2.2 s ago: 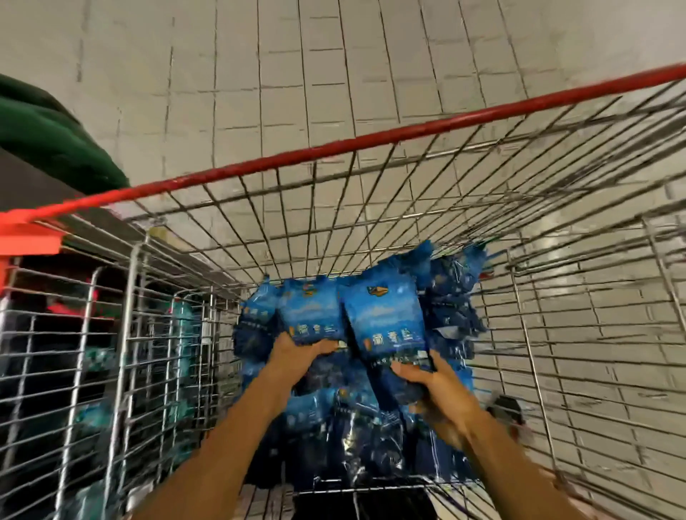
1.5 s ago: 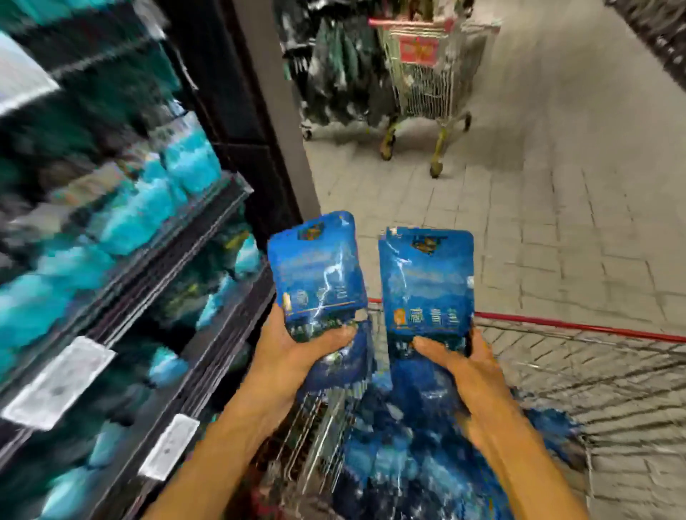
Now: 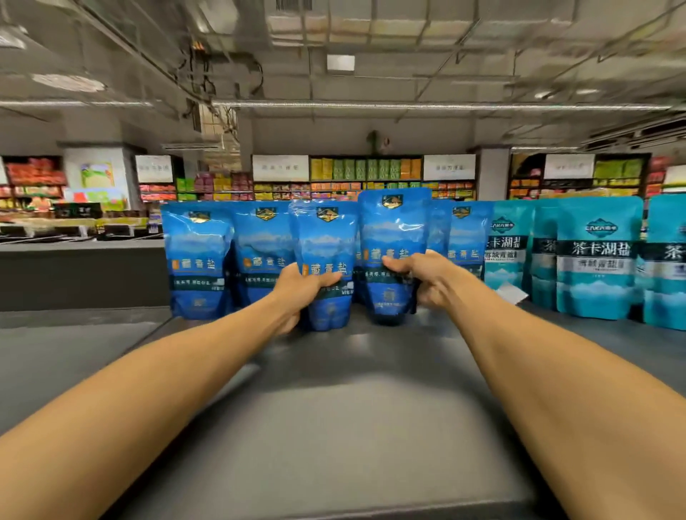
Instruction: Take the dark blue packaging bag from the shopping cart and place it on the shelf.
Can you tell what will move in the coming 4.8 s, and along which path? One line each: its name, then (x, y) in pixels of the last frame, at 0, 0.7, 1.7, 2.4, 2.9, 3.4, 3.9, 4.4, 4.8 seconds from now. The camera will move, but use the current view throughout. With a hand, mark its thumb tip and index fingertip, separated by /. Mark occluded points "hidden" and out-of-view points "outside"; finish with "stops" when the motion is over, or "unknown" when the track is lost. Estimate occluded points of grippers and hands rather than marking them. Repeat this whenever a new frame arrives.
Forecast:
dark blue salt bag: (391, 255) (381, 259) (370, 250) stops
left hand: (341, 278)/(336, 272) (333, 302)/(309, 292) (309, 257)/(310, 278) outside unknown
right hand: (378, 269)/(387, 269) (379, 293)/(400, 283) (400, 283)/(412, 280) unknown

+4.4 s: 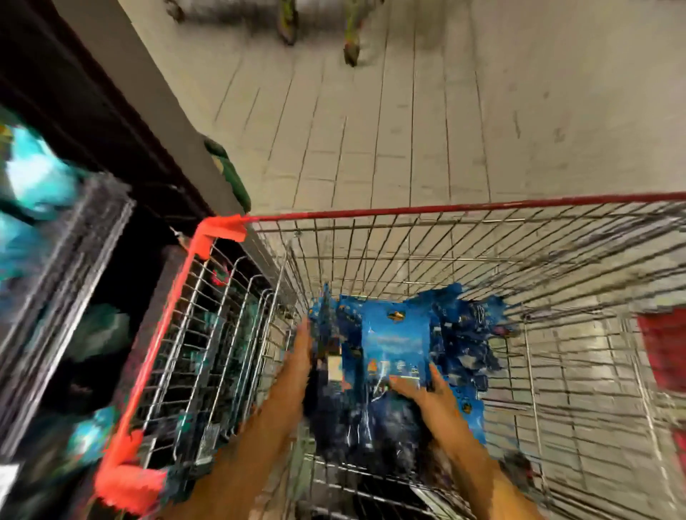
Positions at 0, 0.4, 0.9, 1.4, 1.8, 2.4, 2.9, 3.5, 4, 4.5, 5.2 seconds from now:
dark blue salt bag: (327, 370) (132, 248) hidden hidden hidden hidden hidden hidden hidden hidden hidden
dark blue salt bag: (396, 370) (338, 282) hidden hidden hidden hidden hidden hidden hidden hidden hidden
left hand: (316, 320)/(336, 344) (88, 242)/(110, 223) unknown
right hand: (390, 381)/(415, 357) (310, 329)/(372, 218) unknown

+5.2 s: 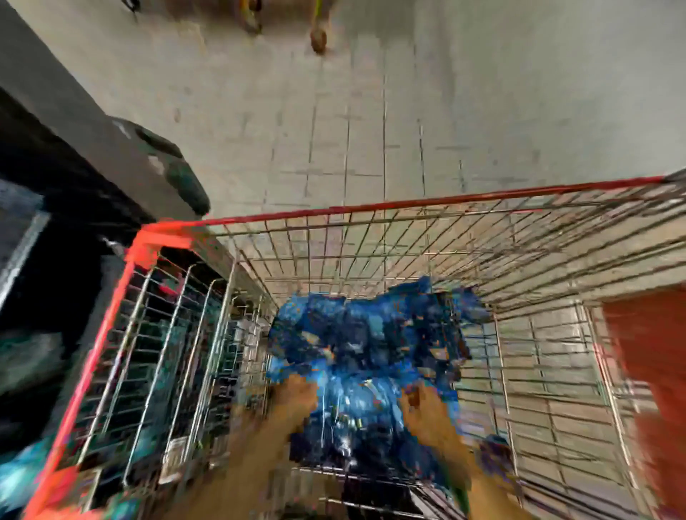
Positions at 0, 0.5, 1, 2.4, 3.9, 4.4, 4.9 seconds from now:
dark blue salt bag: hidden (440, 423) (447, 439) hidden hidden hidden hidden
left hand: (316, 385)/(315, 389) (322, 429)/(294, 411) (331, 424)/(312, 410) unknown
right hand: (400, 396)/(405, 396) (423, 424)/(440, 438) (437, 461)/(440, 450) unknown

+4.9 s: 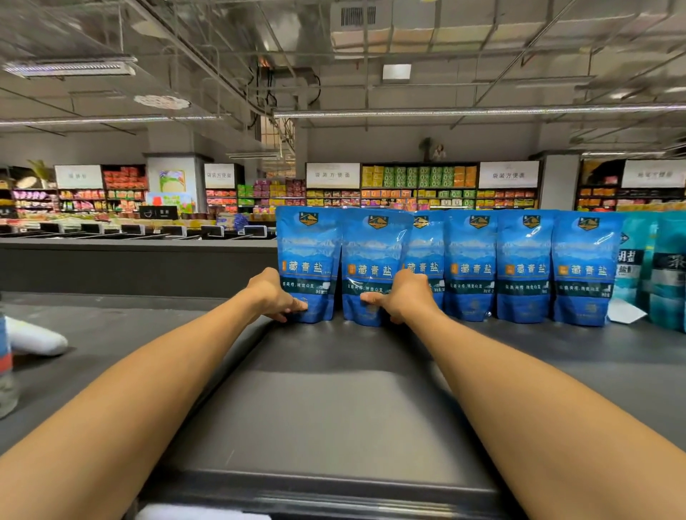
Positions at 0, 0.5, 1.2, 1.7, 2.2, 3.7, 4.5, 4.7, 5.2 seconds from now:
dark blue salt bag: hidden hidden hidden hidden hidden hidden outside (650, 301) (433, 273)
dark blue salt bag: hidden hidden hidden hidden hidden hidden hidden outside (501, 267)
left hand: (309, 309)/(297, 300) (330, 262)/(330, 273) outside unknown
right hand: (359, 293)/(395, 300) (427, 267)/(444, 288) unknown

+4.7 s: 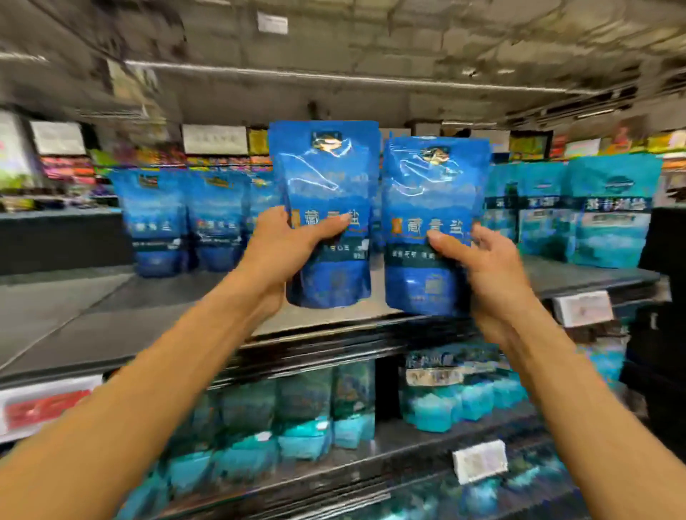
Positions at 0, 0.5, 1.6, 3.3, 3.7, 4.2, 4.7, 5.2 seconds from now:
dark blue salt bag: (325, 214) (259, 219) (261, 217) hidden hidden hidden hidden hidden
dark blue salt bag: (432, 225) (314, 213) (306, 210) stops
left hand: (348, 223)/(345, 217) (273, 229)/(266, 226) (265, 251)/(234, 241) unknown
right hand: (426, 244)/(426, 229) (312, 224)/(313, 217) (314, 248)/(339, 232) unknown

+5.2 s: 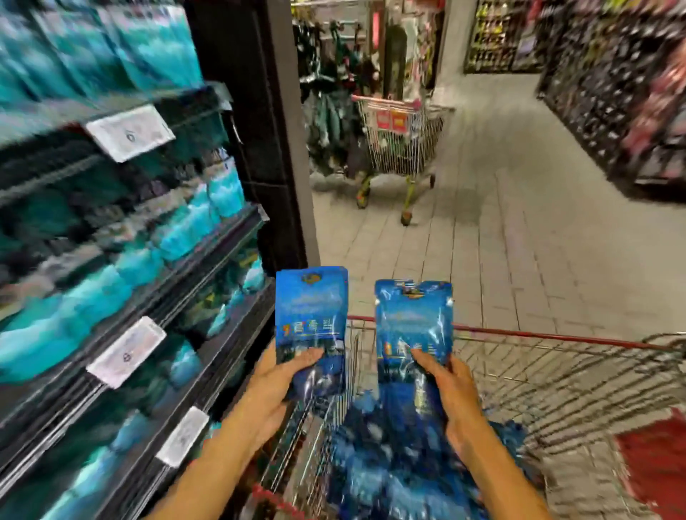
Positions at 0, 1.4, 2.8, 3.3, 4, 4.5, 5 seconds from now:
dark blue salt bag: (312, 332) outside outside outside hidden hidden hidden
dark blue salt bag: (414, 345) outside outside outside hidden hidden hidden
left hand: (322, 355)/(304, 329) outside outside outside (393, 411)/(400, 416) outside/(372, 515) outside
right hand: (413, 354)/(416, 342) outside outside (9, 23)/(11, 12) (470, 403)/(469, 401) outside outside

